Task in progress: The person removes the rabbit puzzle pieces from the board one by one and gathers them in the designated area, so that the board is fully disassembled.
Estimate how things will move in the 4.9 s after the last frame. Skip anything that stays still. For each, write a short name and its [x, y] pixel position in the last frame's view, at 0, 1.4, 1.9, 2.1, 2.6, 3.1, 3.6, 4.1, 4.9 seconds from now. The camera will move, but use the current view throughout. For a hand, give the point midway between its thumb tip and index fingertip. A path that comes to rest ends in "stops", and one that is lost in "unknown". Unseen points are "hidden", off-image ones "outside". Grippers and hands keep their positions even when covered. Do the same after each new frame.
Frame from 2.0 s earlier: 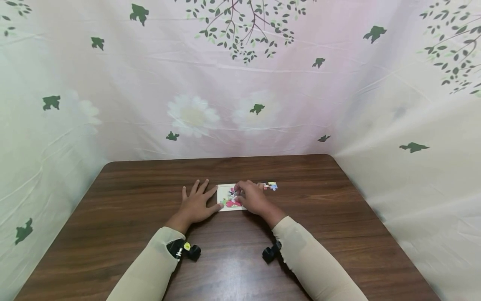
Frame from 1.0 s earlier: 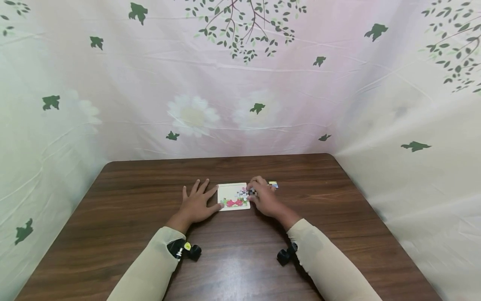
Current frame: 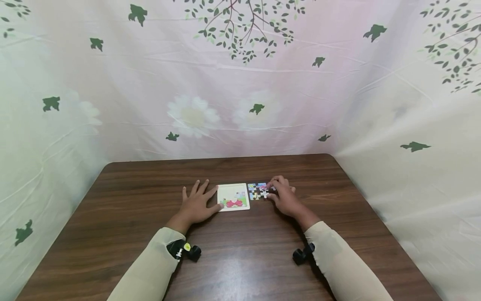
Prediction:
right hand: [270, 193] [271, 196] [270, 196] [270, 195] [256, 195] [246, 196] stops

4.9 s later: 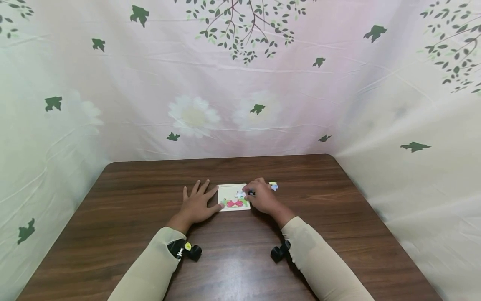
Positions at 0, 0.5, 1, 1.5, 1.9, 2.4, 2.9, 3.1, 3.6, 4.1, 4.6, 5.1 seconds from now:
pale blue and white puzzle piece: [240, 195] [241, 193] [252, 193] [266, 193] [274, 193] stops
right hand: [246, 196] [247, 194] [258, 195] [272, 194] [282, 194] [284, 195] [284, 196] [284, 196] [284, 196] [274, 192] [250, 195] [234, 201]

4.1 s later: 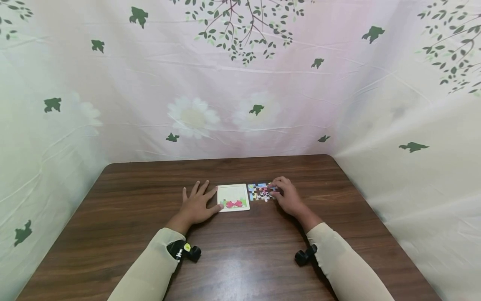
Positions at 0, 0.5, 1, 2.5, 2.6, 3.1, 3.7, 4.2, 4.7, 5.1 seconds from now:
right hand: [273, 192] [249, 195] [234, 202] [229, 207] stops

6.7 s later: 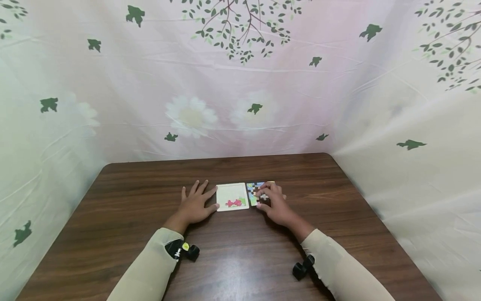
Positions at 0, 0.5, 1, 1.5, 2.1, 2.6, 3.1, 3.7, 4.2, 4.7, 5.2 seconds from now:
red bow puzzle piece: [232, 203] [232, 203] [232, 203] [232, 203] [232, 203] [232, 204] [232, 204] [232, 203] [231, 204] [231, 204] [243, 204]
right hand: [260, 204] [259, 208] [259, 208] [252, 205] [241, 202] [237, 207] [237, 207] [237, 207] [236, 208] [238, 205] [249, 205]

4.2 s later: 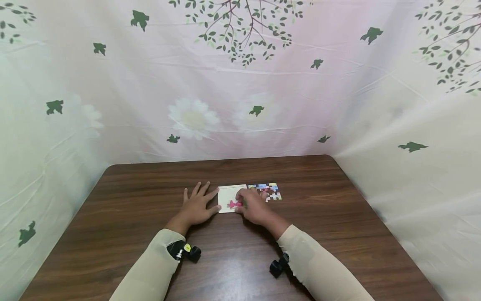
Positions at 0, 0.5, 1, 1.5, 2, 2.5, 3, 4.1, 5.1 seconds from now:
red bow puzzle piece: [233, 204] [233, 204] [245, 204] [257, 204] [268, 202] [268, 203] [268, 205] [266, 206] hidden
right hand: [238, 208] [240, 206] [251, 206] [263, 205] [274, 204] [276, 204] [275, 205] [266, 201] [246, 207]

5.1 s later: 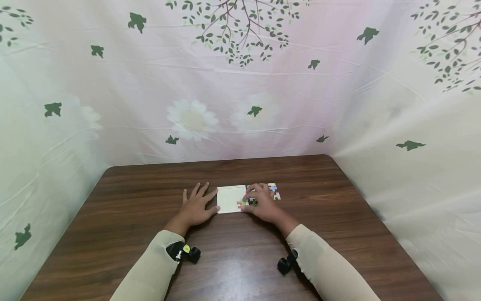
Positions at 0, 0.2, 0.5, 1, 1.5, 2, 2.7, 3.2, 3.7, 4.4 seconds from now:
green and red corner puzzle piece: [242, 204] [242, 204] [242, 203] [241, 203] [240, 203] [247, 202] [264, 202] [270, 204] [274, 205] hidden
right hand: [245, 208] [245, 208] [246, 206] [246, 206] [245, 205] [253, 204] [270, 205] [276, 206] [281, 205] unknown

